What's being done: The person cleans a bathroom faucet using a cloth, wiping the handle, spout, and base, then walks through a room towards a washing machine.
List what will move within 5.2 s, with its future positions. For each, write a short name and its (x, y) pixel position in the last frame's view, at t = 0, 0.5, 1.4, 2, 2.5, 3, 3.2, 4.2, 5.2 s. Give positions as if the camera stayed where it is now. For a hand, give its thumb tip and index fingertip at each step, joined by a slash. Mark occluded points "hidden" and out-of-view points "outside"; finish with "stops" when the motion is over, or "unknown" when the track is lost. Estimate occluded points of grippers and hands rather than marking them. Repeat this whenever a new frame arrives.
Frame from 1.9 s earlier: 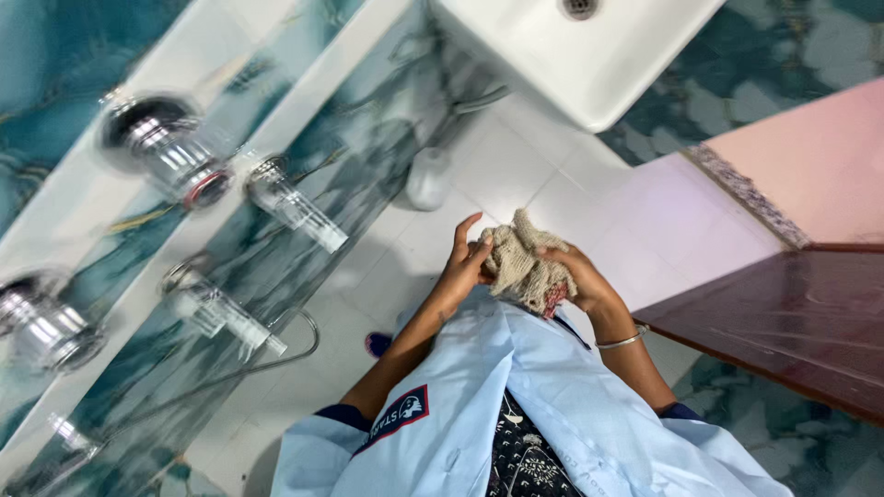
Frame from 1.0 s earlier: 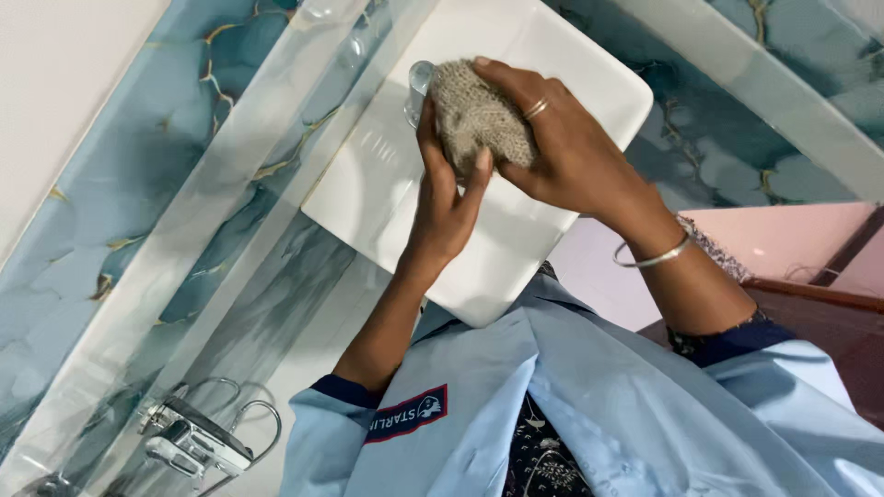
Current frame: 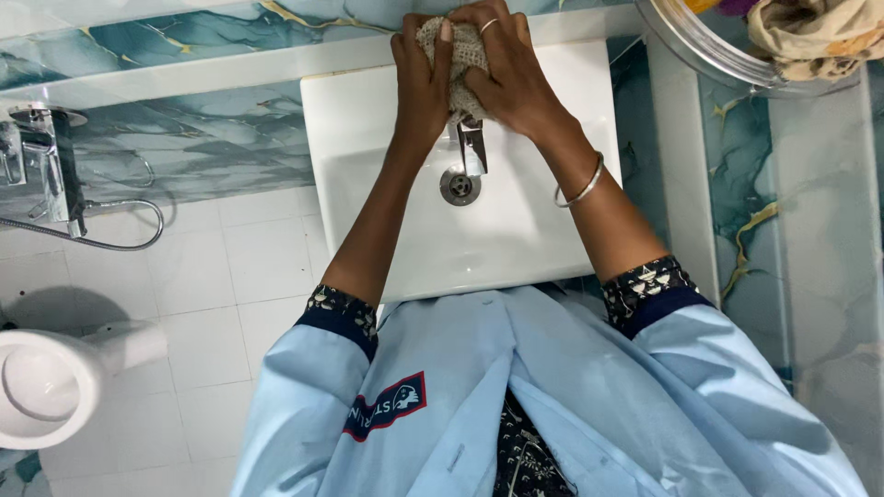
beige knitted cloth: (457, 62) (464, 76) (471, 127) (482, 197) (483, 181) (490, 195) (487, 74) (469, 75) (479, 151)
left hand: (443, 29)/(434, 17) (446, 43)/(440, 36) (458, 97)/(449, 88) (467, 169)/(456, 158) (465, 148)/(456, 136) (473, 188)/(459, 164) (457, 99)/(451, 44) (459, 101)/(445, 43) (469, 152)/(460, 102)
right hand: (478, 88)/(459, 29) (482, 87)/(467, 33) (488, 122)/(481, 72) (488, 189)/(493, 149) (490, 168)/(497, 132) (506, 207)/(500, 150) (505, 104)/(505, 27) (473, 104)/(469, 41) (482, 154)/(472, 98)

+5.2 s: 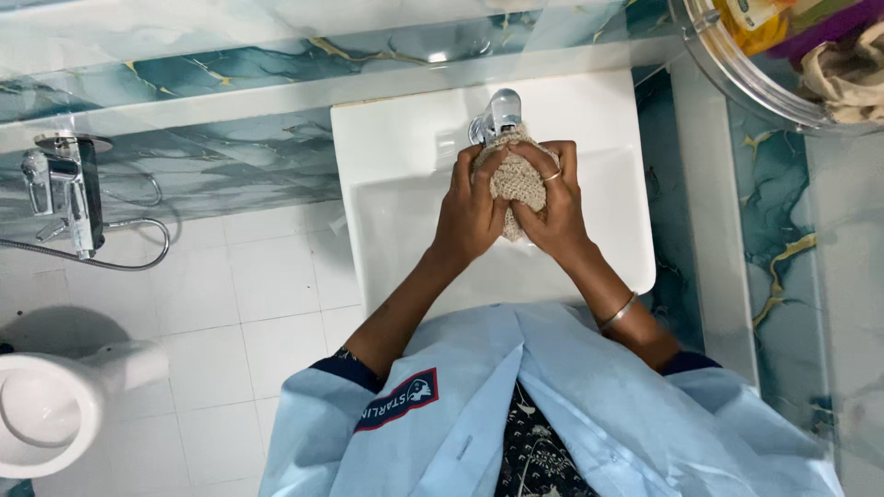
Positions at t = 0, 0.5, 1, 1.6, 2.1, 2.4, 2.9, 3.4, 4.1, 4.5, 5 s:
beige knitted cloth: (515, 179) (513, 150) (503, 174) (504, 173) (516, 203) (500, 160) (505, 174) (516, 206) (524, 142) (506, 141) (506, 102)
left hand: (503, 180)/(498, 133) (499, 155)/(492, 110) (484, 179)/(470, 139) (490, 181)/(474, 145) (498, 217)/(487, 178) (486, 160)/(472, 124) (487, 181)/(477, 144) (499, 214)/(489, 173) (493, 168)/(484, 116) (485, 149)/(474, 107) (486, 116)/(473, 75)
right hand: (517, 182)/(512, 130) (519, 157)/(506, 105) (512, 183)/(528, 124) (515, 181)/(526, 140) (511, 205)/(533, 173) (510, 161)/(520, 116) (516, 185)/(524, 135) (517, 207)/(533, 167) (514, 155)/(562, 93) (510, 150)/(508, 97) (510, 116)/(508, 63)

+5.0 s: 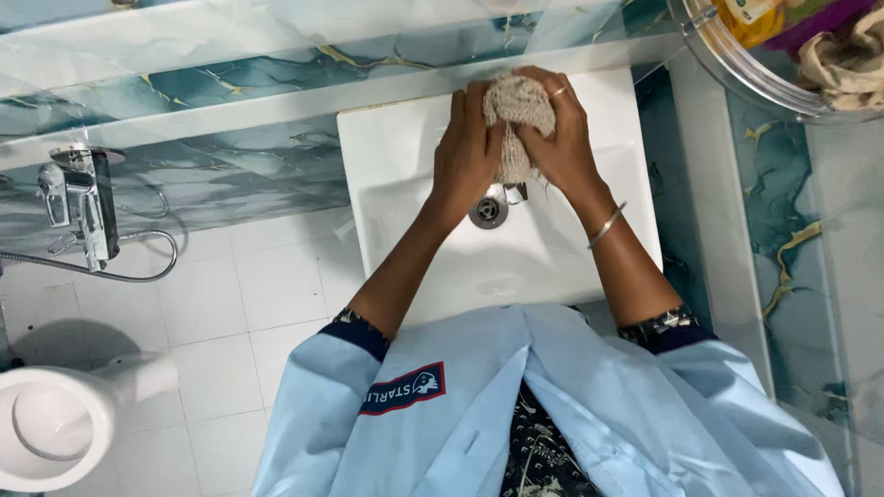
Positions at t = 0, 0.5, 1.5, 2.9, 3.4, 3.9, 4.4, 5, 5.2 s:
beige knitted cloth: (518, 117) (512, 109) (523, 196) (527, 216) (517, 206) (529, 220) (523, 199) (514, 182) (524, 227)
left hand: (499, 131)/(486, 93) (499, 95)/(479, 64) (517, 191)/(497, 141) (511, 203)/(507, 178) (500, 181)/(493, 172) (511, 182)/(507, 171) (500, 174)/(496, 157) (492, 147)/(487, 145) (506, 192)/(499, 183)
right hand: (523, 130)/(520, 81) (518, 102)/(518, 70) (521, 198)/(529, 157) (528, 225)/(543, 175) (530, 195)/(533, 171) (544, 181)/(541, 169) (544, 169)/(533, 156) (534, 131)/(527, 135) (545, 182)/(537, 183)

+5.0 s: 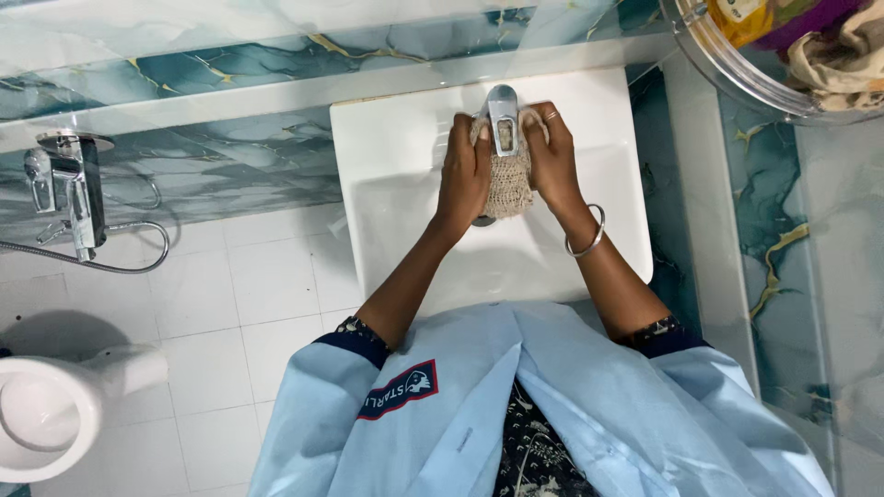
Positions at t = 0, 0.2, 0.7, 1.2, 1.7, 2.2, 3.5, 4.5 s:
beige knitted cloth: (507, 168) (515, 215) (521, 237) (507, 129) (509, 117) (506, 82) (507, 94) (510, 86)
left hand: (485, 131)/(480, 129) (498, 178)/(491, 168) (506, 205)/(500, 196) (515, 156)/(496, 102) (499, 133)/(484, 84) (492, 95)/(480, 58) (489, 109)/(478, 73) (480, 90)/(469, 67)
right hand: (529, 116)/(521, 120) (538, 169)/(530, 170) (539, 202)/(536, 200) (515, 150)/(526, 106) (514, 136)/(520, 89) (511, 100)/(521, 57) (513, 111)/(518, 77) (527, 67)/(515, 79)

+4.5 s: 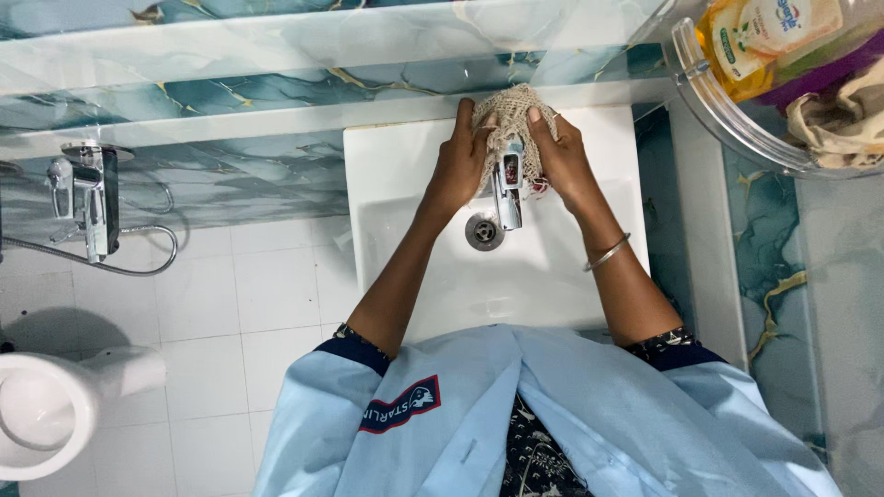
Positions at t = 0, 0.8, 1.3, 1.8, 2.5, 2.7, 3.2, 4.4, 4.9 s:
beige knitted cloth: (514, 127) (510, 126) (528, 123) (520, 149) (519, 160) (520, 188) (521, 203) (522, 164) (528, 168)
left hand: (485, 129)/(476, 108) (483, 127)/(478, 110) (496, 130)/(486, 96) (495, 146)/(488, 122) (493, 165)/(487, 138) (499, 186)/(496, 158) (499, 205)/(497, 175) (498, 177)/(491, 152) (525, 172)/(512, 136)
right hand: (530, 112)/(518, 120) (525, 113)/(515, 120) (537, 118)/(534, 109) (529, 156)/(533, 128) (529, 168)/(531, 144) (529, 194)/(535, 163) (533, 194)/(536, 164) (530, 175)/(537, 147) (542, 177)/(538, 144)

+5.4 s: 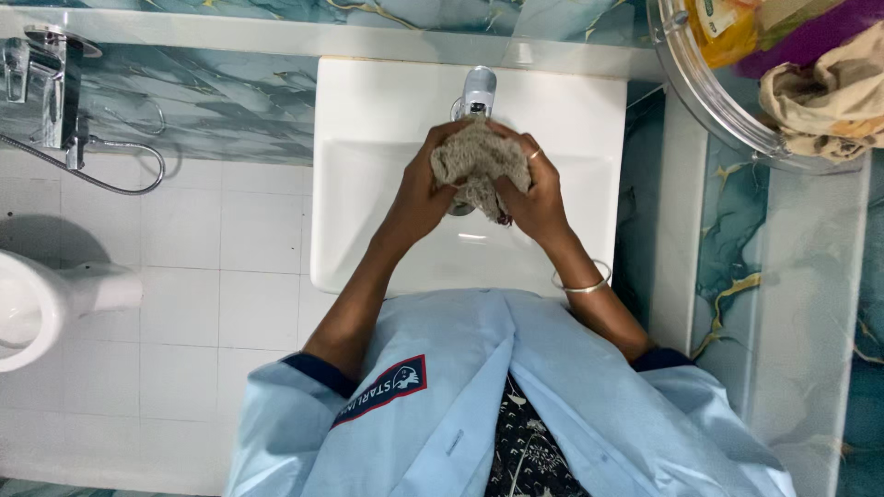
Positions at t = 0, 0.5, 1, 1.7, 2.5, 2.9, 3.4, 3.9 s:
beige knitted cloth: (479, 166) (479, 169) (478, 198) (479, 147) (480, 170) (480, 151) (474, 113) (491, 66)
left hand: (454, 181)/(466, 124) (459, 182)/(454, 142) (471, 208)/(460, 162) (471, 165)/(455, 118) (452, 190)/(450, 130) (467, 165)/(459, 108) (457, 136)/(450, 87) (455, 75)/(449, 44)
right hand: (495, 177)/(491, 136) (496, 185)/(499, 148) (499, 211)/(495, 168) (506, 165)/(500, 120) (513, 191)/(503, 139) (506, 163)/(499, 119) (503, 136)/(499, 86) (505, 77)/(505, 64)

